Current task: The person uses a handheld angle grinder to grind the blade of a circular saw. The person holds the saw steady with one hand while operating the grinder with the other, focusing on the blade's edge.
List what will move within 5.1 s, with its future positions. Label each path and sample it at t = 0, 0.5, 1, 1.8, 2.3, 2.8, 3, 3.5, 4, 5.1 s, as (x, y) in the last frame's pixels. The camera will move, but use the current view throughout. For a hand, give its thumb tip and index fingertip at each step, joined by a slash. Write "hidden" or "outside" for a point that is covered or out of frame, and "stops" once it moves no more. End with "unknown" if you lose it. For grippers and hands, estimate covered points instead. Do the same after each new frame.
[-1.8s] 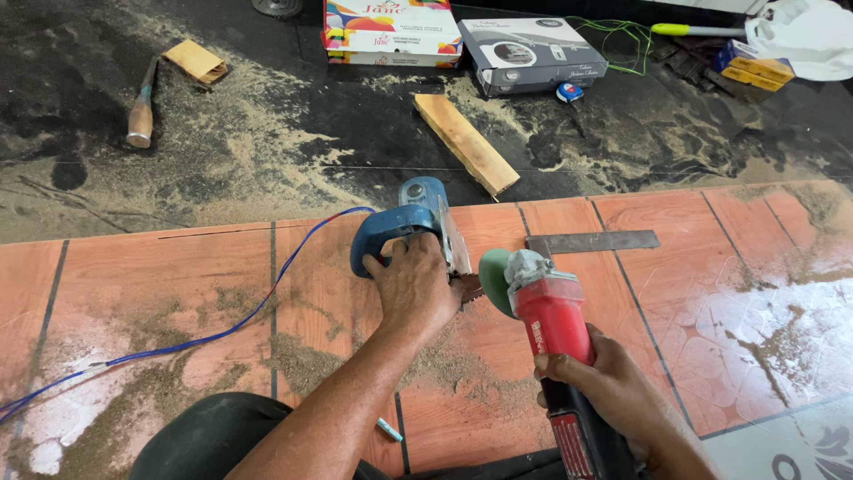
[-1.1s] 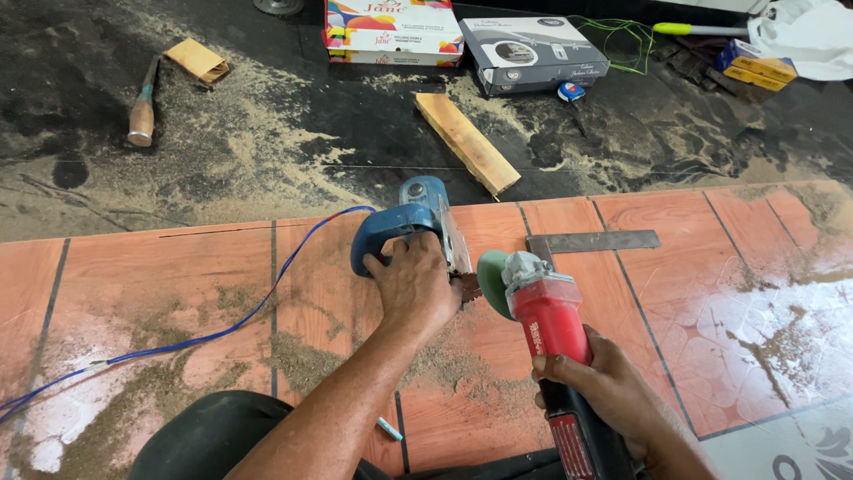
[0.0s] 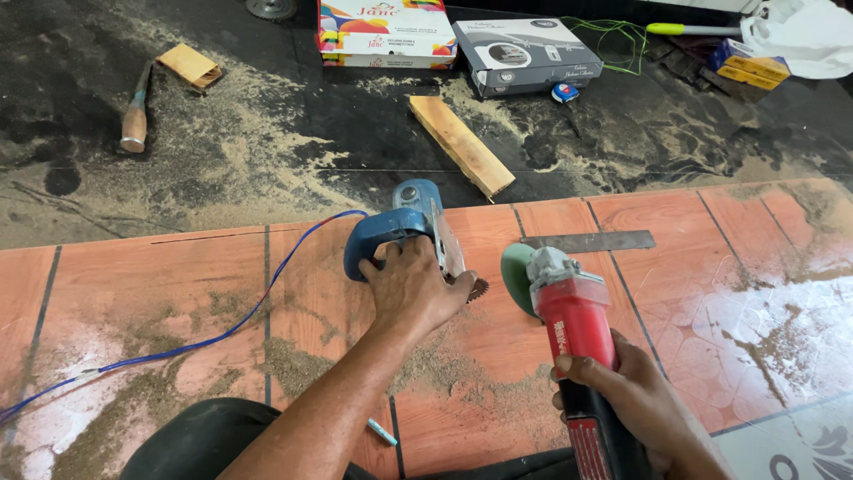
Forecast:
red and black angle grinder: (577, 333) (561, 332) (550, 330) (545, 330) (545, 330) (547, 330) (562, 327) (552, 332) (552, 332) (567, 331)
left hand: (469, 283)/(421, 250) (454, 273)/(423, 256) (454, 303)/(415, 252) (450, 303)/(412, 255) (451, 302)/(410, 254) (451, 304)/(411, 254) (451, 301)/(412, 252) (458, 294)/(416, 254) stops
right hand: (559, 353)/(564, 352) (539, 356)/(550, 353) (528, 353)/(541, 349) (524, 354)/(536, 348) (521, 354)/(535, 346) (526, 354)/(539, 348) (541, 348)/(551, 346) (534, 355)/(542, 351) (532, 352)/(540, 350) (550, 348)/(553, 351)

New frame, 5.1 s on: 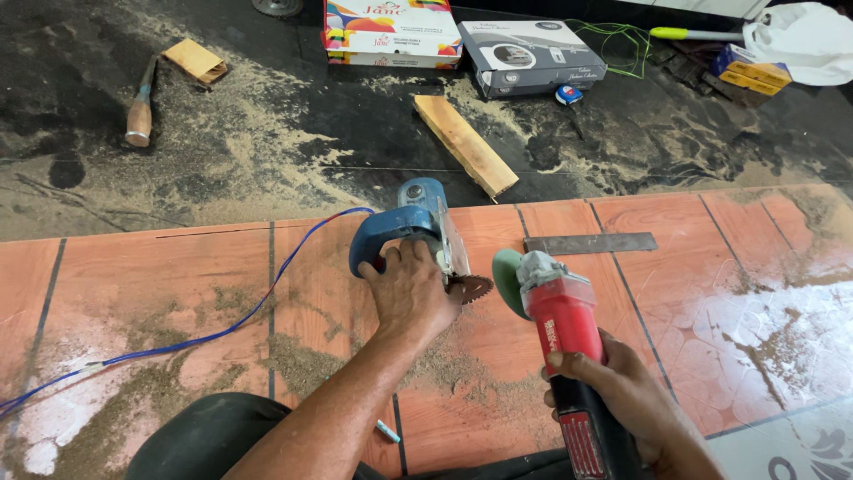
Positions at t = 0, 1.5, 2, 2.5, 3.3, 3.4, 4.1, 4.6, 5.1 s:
red and black angle grinder: (569, 331) (560, 333) (547, 329) stops
left hand: (459, 293)/(415, 250) (457, 273)/(416, 254) (455, 298)/(416, 254) (465, 296)/(416, 257) (431, 294)/(407, 251) (431, 295)/(406, 252) (448, 309)/(409, 252) (439, 306)/(406, 250) (446, 306)/(407, 251)
right hand: (552, 348)/(555, 351) (536, 356)/(546, 354) (525, 352)/(541, 341) (522, 354)/(537, 345) (521, 354)/(536, 345) (523, 355)/(539, 346) (538, 349)/(546, 348) (532, 354)/(540, 352) (529, 354)/(539, 349)

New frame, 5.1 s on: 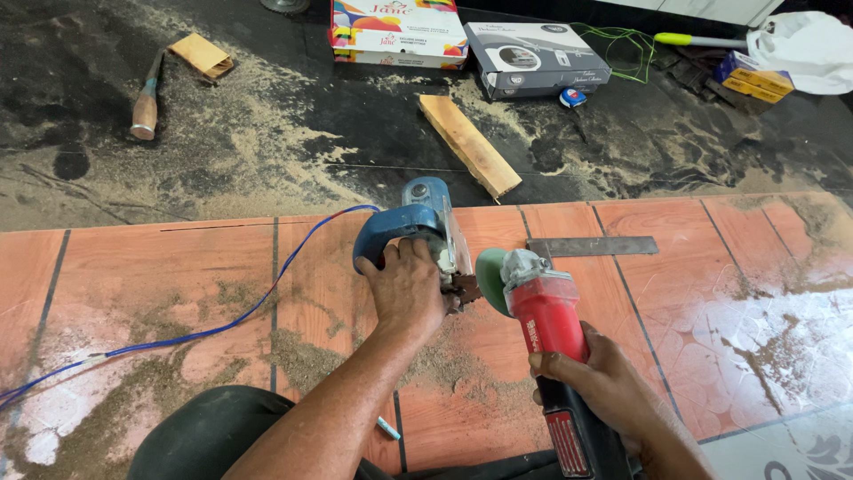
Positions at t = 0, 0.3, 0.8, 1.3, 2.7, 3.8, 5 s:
red and black angle grinder: (553, 329) (553, 330) (573, 327) (578, 329) (546, 331) (559, 329) (557, 331)
left hand: (449, 304)/(411, 248) (444, 306)/(409, 250) (470, 299)/(411, 249) (468, 280)/(414, 242) (451, 303)/(412, 254) (446, 304)/(412, 252) (442, 302)/(410, 250)
right hand: (532, 352)/(542, 347) (533, 352)/(541, 348) (554, 349)/(562, 348) (557, 347)/(566, 345) (525, 356)/(538, 347) (538, 352)/(549, 347) (540, 352)/(549, 351)

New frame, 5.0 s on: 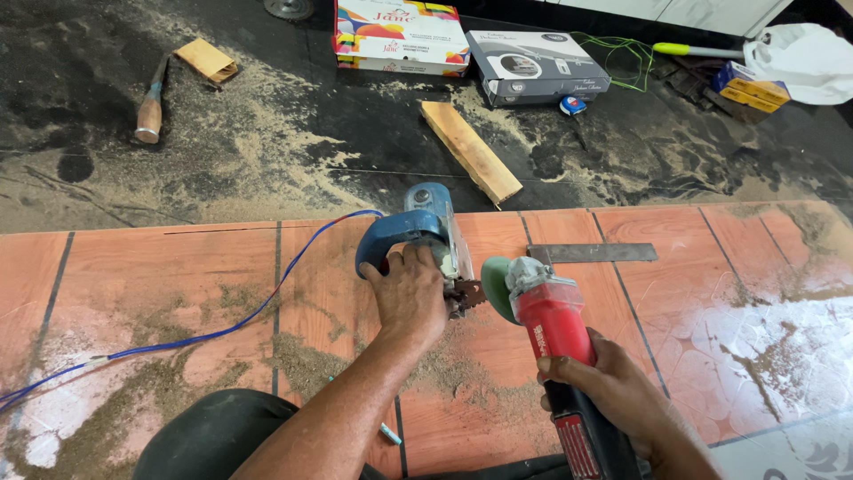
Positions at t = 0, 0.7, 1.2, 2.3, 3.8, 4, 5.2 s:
red and black angle grinder: (558, 335) (559, 335) (583, 333) (573, 333) (555, 331) stops
left hand: (444, 306)/(413, 253) (449, 311)/(413, 256) (490, 295)/(423, 254) (471, 292)/(427, 256) (462, 302)/(429, 261) stops
right hand: (542, 356)/(550, 355) (542, 357)/(550, 356) (565, 354)/(569, 348) (553, 360)/(561, 356) (534, 354)/(546, 349) (535, 354)/(545, 349) (542, 352)/(552, 351)

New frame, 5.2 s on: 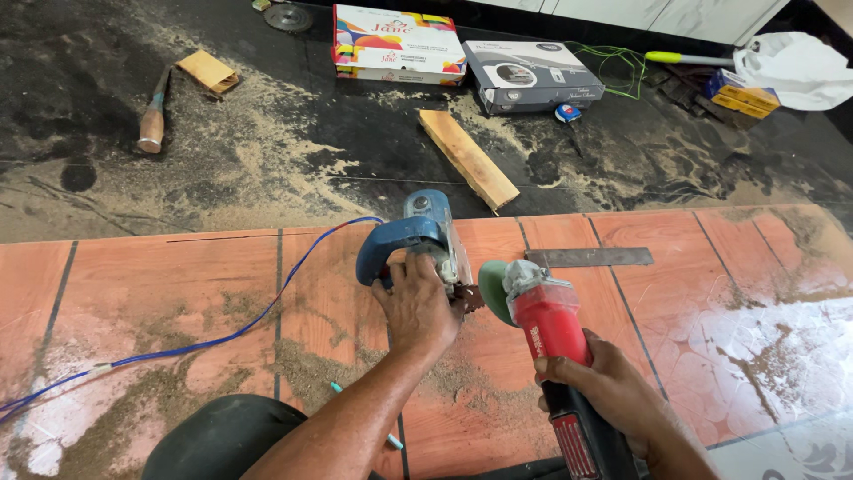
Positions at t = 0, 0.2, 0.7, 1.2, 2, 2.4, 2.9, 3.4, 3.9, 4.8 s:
red and black angle grinder: (556, 336) (557, 337) (556, 337) (557, 336) (580, 338) (569, 337) (553, 339) (552, 338) (551, 339) (559, 333)
left hand: (463, 305)/(429, 263) (462, 307)/(426, 264) (462, 307)/(427, 264) (466, 307)/(426, 263) (465, 286)/(429, 267) (463, 307)/(428, 267) (454, 311)/(427, 265) stops
right hand: (540, 356)/(549, 356) (539, 357)/(548, 358) (537, 358)/(545, 357) (540, 355)/(549, 357) (562, 358)/(569, 356) (551, 357)/(560, 358) (532, 362)/(547, 352) (531, 363)/(542, 356) (530, 361)/(542, 354) (541, 354)/(551, 353)

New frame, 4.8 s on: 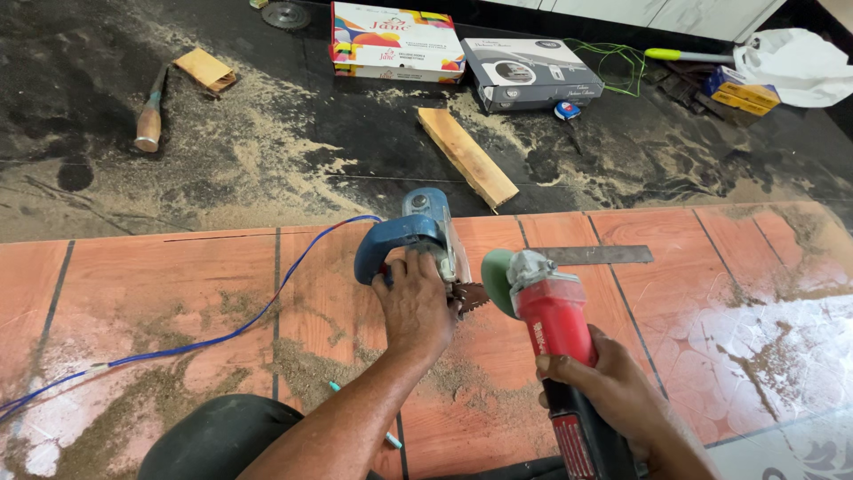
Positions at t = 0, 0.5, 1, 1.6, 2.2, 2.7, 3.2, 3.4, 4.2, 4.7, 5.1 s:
red and black angle grinder: (558, 332) (552, 336) (561, 335) (576, 337) (564, 337) (547, 338) (547, 338) (548, 338) (560, 333) (549, 338) (551, 339)
left hand: (455, 306)/(427, 262) (454, 308)/(424, 261) (458, 308)/(425, 262) (467, 285)/(424, 261) (459, 286)/(427, 263) (452, 307)/(423, 259) stops
right hand: (540, 353)/(550, 352) (532, 361)/(542, 356) (540, 356)/(550, 354) (558, 360)/(560, 361) (539, 361)/(552, 359) (524, 363)/(539, 356) (525, 361)/(540, 353) (525, 362)/(540, 352) (541, 356)/(551, 352) (530, 362)/(542, 356) (529, 363)/(542, 357)

